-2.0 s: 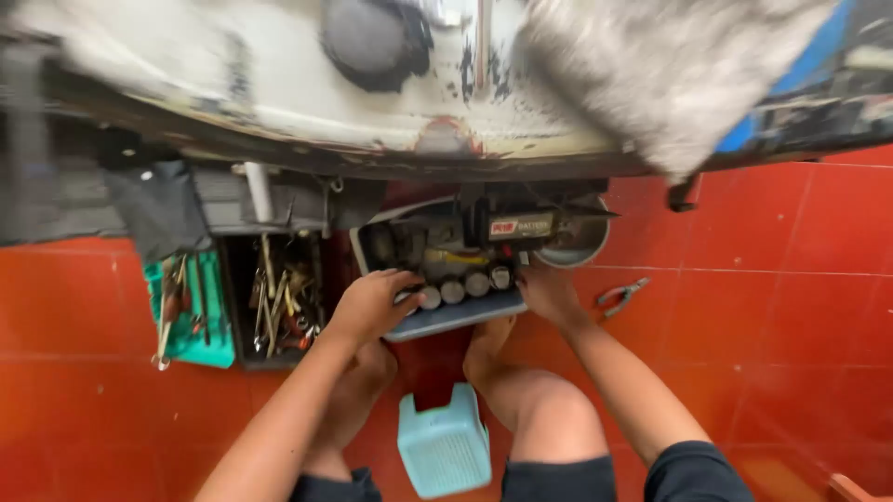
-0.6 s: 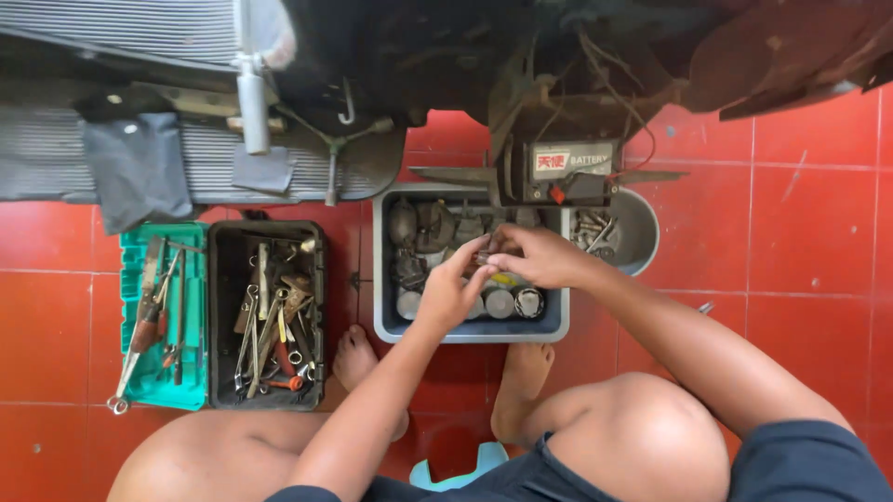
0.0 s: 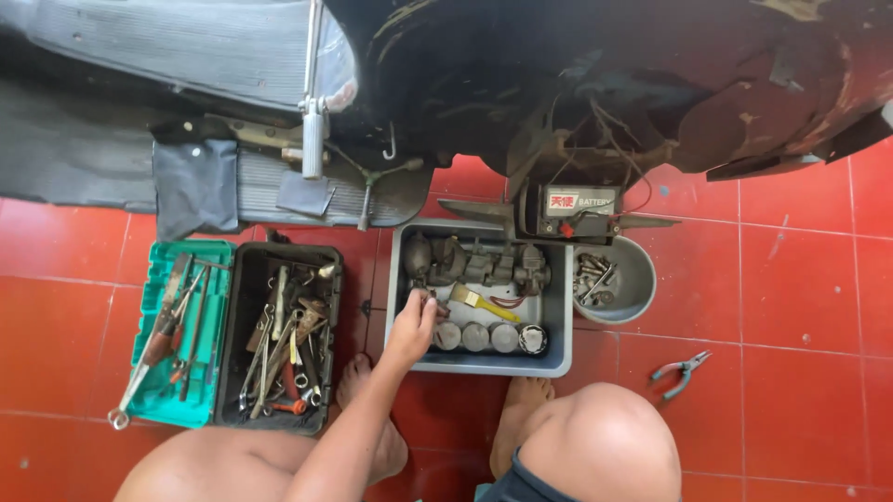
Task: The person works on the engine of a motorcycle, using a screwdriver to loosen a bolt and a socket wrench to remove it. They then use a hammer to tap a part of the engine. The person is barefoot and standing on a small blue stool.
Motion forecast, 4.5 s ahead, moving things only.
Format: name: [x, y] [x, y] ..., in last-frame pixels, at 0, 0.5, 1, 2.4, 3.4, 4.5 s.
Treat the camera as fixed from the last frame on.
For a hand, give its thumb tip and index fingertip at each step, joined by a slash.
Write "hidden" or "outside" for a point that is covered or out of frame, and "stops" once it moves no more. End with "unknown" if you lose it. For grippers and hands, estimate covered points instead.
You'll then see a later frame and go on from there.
clear-handled screwdriver with red shaft and cap: [434, 307] [439, 303] [396, 4] outside outside outside
left hand: [436, 301]/[439, 305] [447, 305]/[449, 307] [393, 118]/[424, 86] unknown
right hand: [593, 358]/[597, 351] [789, 359]/[780, 351] [806, 150]/[779, 151] outside outside outside

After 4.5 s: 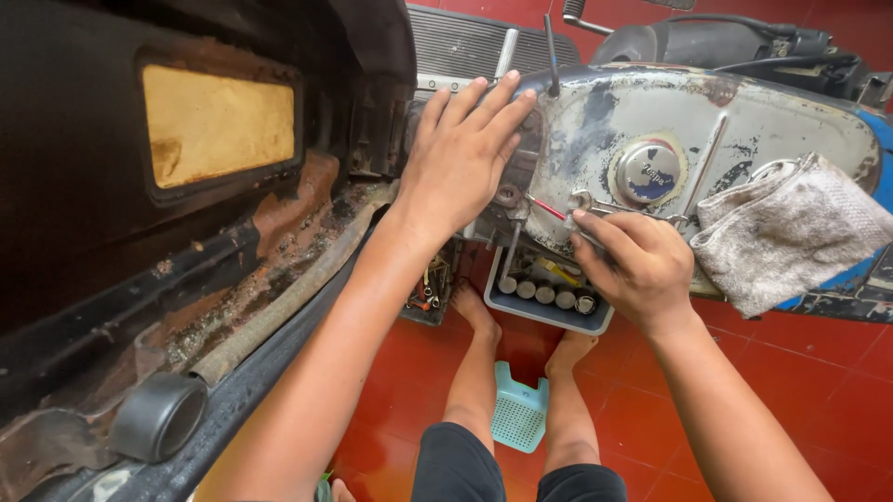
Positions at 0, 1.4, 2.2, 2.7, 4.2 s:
clear-handled screwdriver with red shaft and cap: [578, 226] [570, 221] [561, 224] [590, 252] [572, 246]
left hand: [518, 134]/[531, 94] [524, 128]/[533, 74] [521, 127]/[530, 72] [520, 128]/[529, 72] [496, 209]/[506, 97]
right hand: [578, 232]/[578, 215] [575, 225]/[578, 210] [562, 231]/[572, 215] [592, 257]/[600, 245] [572, 252]/[576, 238]

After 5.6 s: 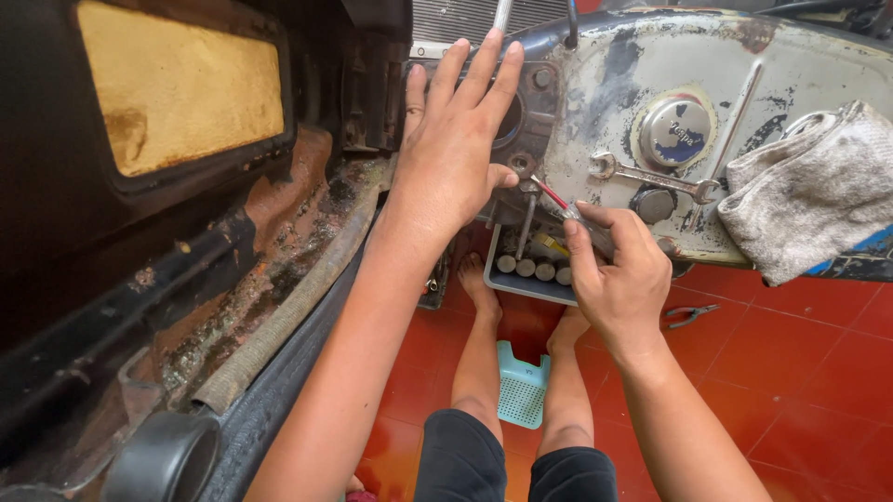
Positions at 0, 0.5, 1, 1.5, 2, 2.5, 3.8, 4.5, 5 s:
clear-handled screwdriver with red shaft and cap: [576, 219] [580, 218] [583, 214] [582, 210] [584, 209] [596, 216] [573, 163] [536, 155] [520, 152]
left hand: [509, 182]/[516, 50] [511, 179]/[518, 50] [509, 179]/[520, 53] [508, 180]/[517, 52] [511, 183]/[518, 51] [502, 196]/[519, 51] [498, 194]/[518, 52] [493, 194]/[514, 54] [490, 193]/[515, 52]
right hand: [573, 222]/[583, 216] [574, 219]/[584, 215] [578, 220]/[589, 213] [577, 212]/[590, 206] [580, 210]/[591, 206] [592, 230]/[602, 212] [535, 169]/[552, 164] [501, 162]/[514, 157] [497, 152]/[524, 163]

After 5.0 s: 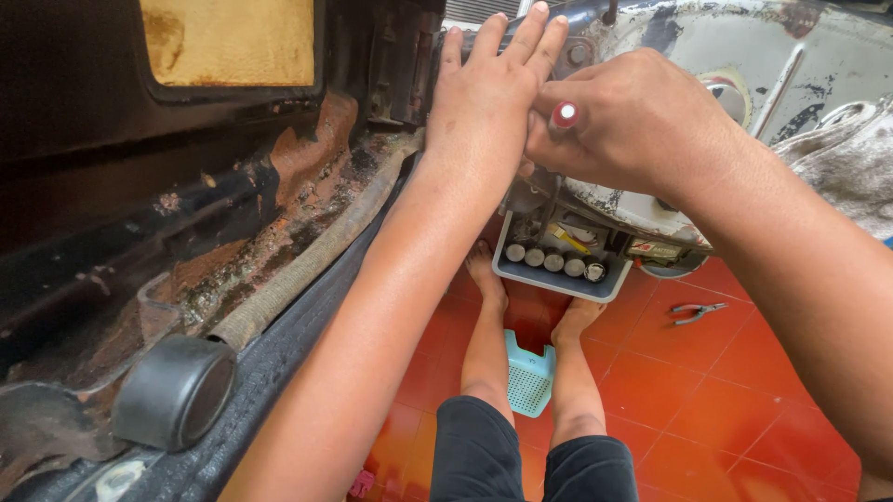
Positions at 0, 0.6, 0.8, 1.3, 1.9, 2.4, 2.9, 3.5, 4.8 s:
clear-handled screwdriver with red shaft and cap: [562, 119] [663, 112] [623, 140] [560, 140] [604, 105] [565, 130] [683, 154] [662, 188] [496, 224]
right hand: [538, 118]/[567, 130] [627, 92]/[605, 127] [590, 123]/[591, 137] [546, 136]/[563, 137] [565, 110]/[572, 116] [550, 139]/[559, 139] [650, 139]/[629, 137] [643, 171]/[622, 165] [484, 244]/[495, 224]

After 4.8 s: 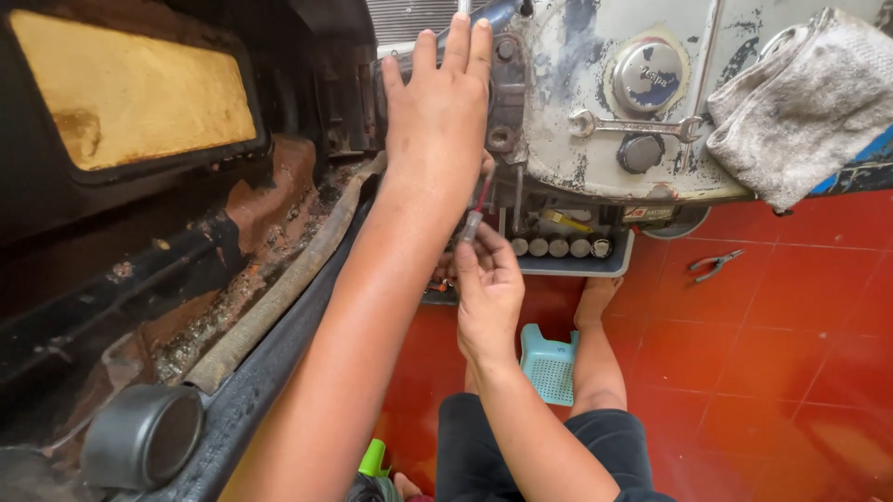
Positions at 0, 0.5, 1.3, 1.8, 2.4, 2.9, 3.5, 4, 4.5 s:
clear-handled screwdriver with red shaft and cap: [472, 226] [480, 210] [491, 205] [497, 203] [478, 191] [475, 192] [490, 199] [468, 177] [489, 285]
left hand: [486, 165]/[480, 20] [486, 163]/[482, 20] [488, 167]/[479, 23] [483, 164]/[476, 21] [469, 157]/[468, 26] [470, 157]/[474, 28] [474, 156]/[472, 26] [450, 149]/[468, 31] [470, 154]/[479, 23]
right hand: [464, 247]/[473, 227] [469, 224]/[474, 204] [488, 209]/[488, 209] [492, 206]/[492, 215] [472, 205]/[468, 211] [470, 197]/[459, 204] [491, 204]/[485, 212] [451, 184]/[454, 166] [493, 298]/[502, 270]

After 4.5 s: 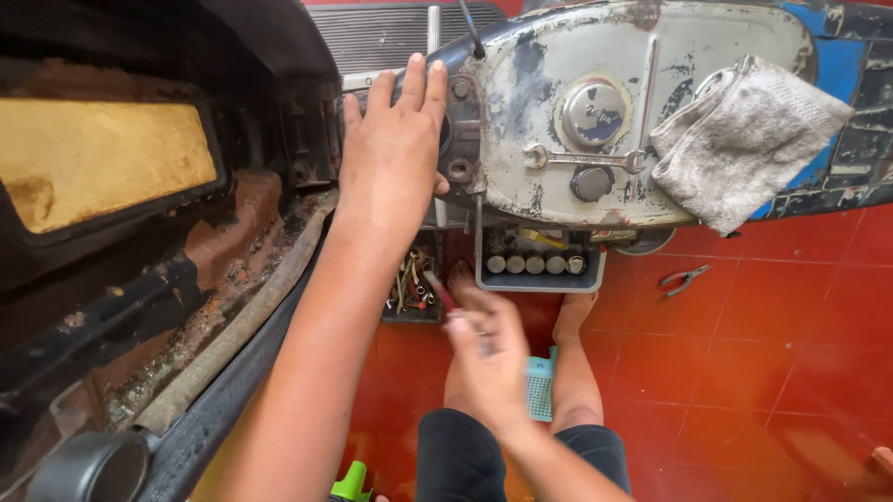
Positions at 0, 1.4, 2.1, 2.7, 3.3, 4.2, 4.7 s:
clear-handled screwdriver with red shaft and cap: [452, 310] hidden hidden hidden hidden [479, 168] [508, 134]
left hand: [432, 183]/[434, 63] [424, 174]/[438, 65] [423, 167]/[438, 65] [423, 163]/[435, 63] [415, 169]/[434, 63] [419, 170]/[436, 58] [427, 165]/[438, 60]
right hand: [455, 322]/[466, 294] [528, 173]/[528, 197] [507, 179]/[502, 209] [523, 192]/[519, 204] [511, 182]/[510, 219] [481, 158]/[499, 171] [503, 144]/[515, 161]

